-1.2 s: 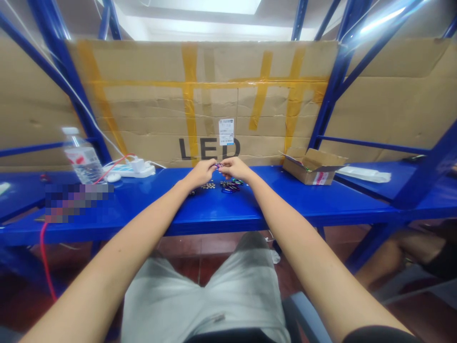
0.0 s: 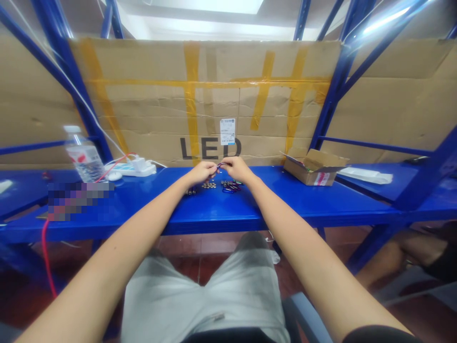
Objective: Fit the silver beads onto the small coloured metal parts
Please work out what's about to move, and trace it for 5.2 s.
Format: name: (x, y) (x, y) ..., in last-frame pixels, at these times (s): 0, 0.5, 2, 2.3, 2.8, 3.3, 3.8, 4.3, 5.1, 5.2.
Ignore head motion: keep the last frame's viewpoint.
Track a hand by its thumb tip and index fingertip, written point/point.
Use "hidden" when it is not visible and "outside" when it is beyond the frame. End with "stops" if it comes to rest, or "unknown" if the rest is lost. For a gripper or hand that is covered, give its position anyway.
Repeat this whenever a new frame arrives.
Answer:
left hand: (218, 167)/(218, 173) (214, 165)/(216, 166) (188, 176)/(192, 175) (198, 179)/(203, 179) (204, 179)/(210, 180) (203, 179)/(209, 180) (208, 170)/(216, 170) (218, 164)/(216, 163) (220, 164)/(220, 165) (220, 165)/(221, 166)

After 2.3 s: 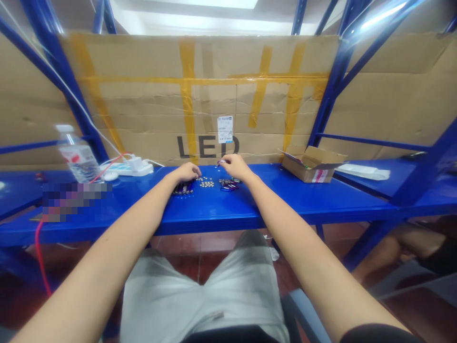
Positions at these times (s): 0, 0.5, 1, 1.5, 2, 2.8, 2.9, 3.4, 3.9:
purple metal tube part: (219, 162) (220, 160) (220, 161) (220, 161) (217, 160) (219, 164) (219, 165) (229, 163) (234, 169)
left hand: (196, 178)/(201, 177) (202, 177)/(208, 179) (201, 178)/(207, 179) (206, 169)/(214, 168) (216, 162)/(213, 162) (218, 163)/(218, 163) (218, 164)/(219, 164) (215, 169)/(215, 168) (219, 175)/(221, 175)
right hand: (220, 162)/(220, 167) (220, 162)/(220, 167) (220, 162)/(220, 167) (220, 161)/(221, 167) (217, 161)/(219, 162) (220, 165)/(220, 165) (219, 167)/(219, 167) (230, 162)/(230, 161) (235, 169)/(234, 169)

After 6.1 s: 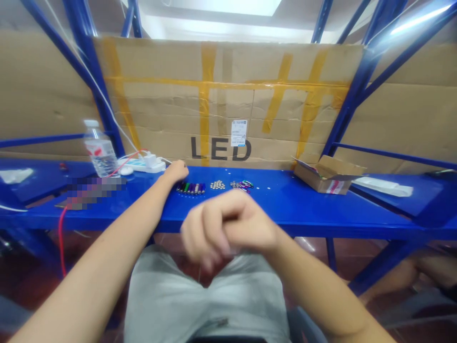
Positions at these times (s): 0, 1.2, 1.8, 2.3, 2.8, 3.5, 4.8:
blue metal tube part: (204, 187) (204, 187) (204, 187) (204, 187) (204, 187) (212, 173) (236, 166)
right hand: (213, 241)/(221, 243) (249, 179)/(245, 179) (249, 179)/(244, 179) (248, 179)/(244, 179) (248, 180)/(244, 179) (244, 174)/(241, 176) (234, 175)/(233, 170)

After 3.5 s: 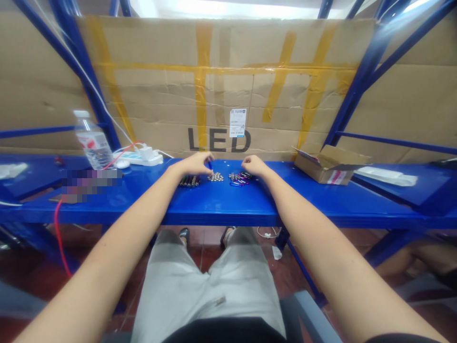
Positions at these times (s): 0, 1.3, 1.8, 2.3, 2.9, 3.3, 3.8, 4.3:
blue metal tube part: (210, 165) (235, 158) (234, 159) (231, 162) (231, 163) (231, 164) (228, 164) (227, 162)
left hand: (212, 174)/(214, 163) (207, 177)/(211, 176) (206, 173)/(204, 173) (207, 177)/(204, 176) (206, 173)/(210, 171) (208, 177)/(208, 177) (222, 163)/(224, 160) (227, 165)/(229, 163)
right hand: (243, 166)/(240, 167) (233, 166)/(231, 161) (231, 166)/(230, 162) (230, 168)/(229, 165) (232, 169)/(229, 166) (232, 170)/(228, 167) stops

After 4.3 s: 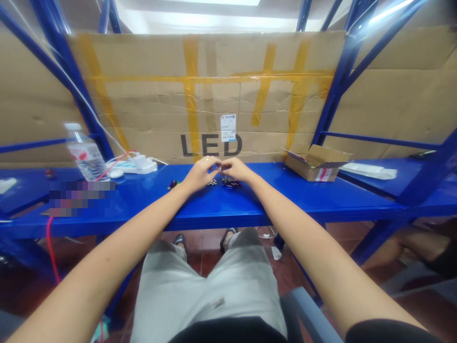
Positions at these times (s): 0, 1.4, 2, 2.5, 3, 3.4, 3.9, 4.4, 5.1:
left hand: (219, 169)/(221, 167) (219, 168)/(222, 166) (218, 166)/(222, 160) (219, 169)/(224, 162) (217, 167)/(221, 161) (217, 169)/(220, 166) (214, 166)/(219, 162) (201, 160)/(206, 159) (200, 180)/(202, 179)
right hand: (223, 173)/(219, 173) (222, 168)/(216, 168) (222, 166)/(216, 164) (223, 166)/(216, 163) (223, 165)/(217, 163) (223, 167)/(217, 165) (223, 166)/(218, 164) (217, 170)/(217, 167) (221, 171)/(216, 171)

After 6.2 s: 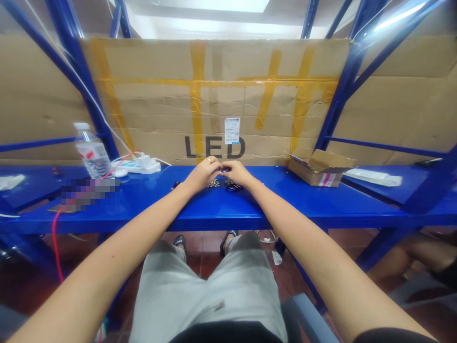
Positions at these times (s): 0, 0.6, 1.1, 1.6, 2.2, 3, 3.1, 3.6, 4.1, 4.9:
blue metal tube part: (221, 170) (221, 169) (222, 168) (222, 169) (221, 171) (219, 170) (219, 170) (217, 167) (212, 168) (217, 167)
left hand: (221, 171)/(222, 171) (210, 167)/(214, 168) (210, 169)/(219, 166) (204, 180)/(209, 181) (201, 181)/(203, 183) (218, 170)/(220, 170) (218, 171)/(220, 170) (218, 169)/(217, 165) (210, 159)/(211, 159) (219, 169)/(220, 168)
right hand: (220, 174)/(218, 174) (225, 173)/(219, 171) (224, 173)/(220, 172) (219, 176)/(221, 174) (220, 177)/(222, 177) (221, 175)/(215, 173) (222, 176)/(215, 173) (217, 174)/(216, 167) (226, 180)/(224, 181) (221, 164)/(221, 164)

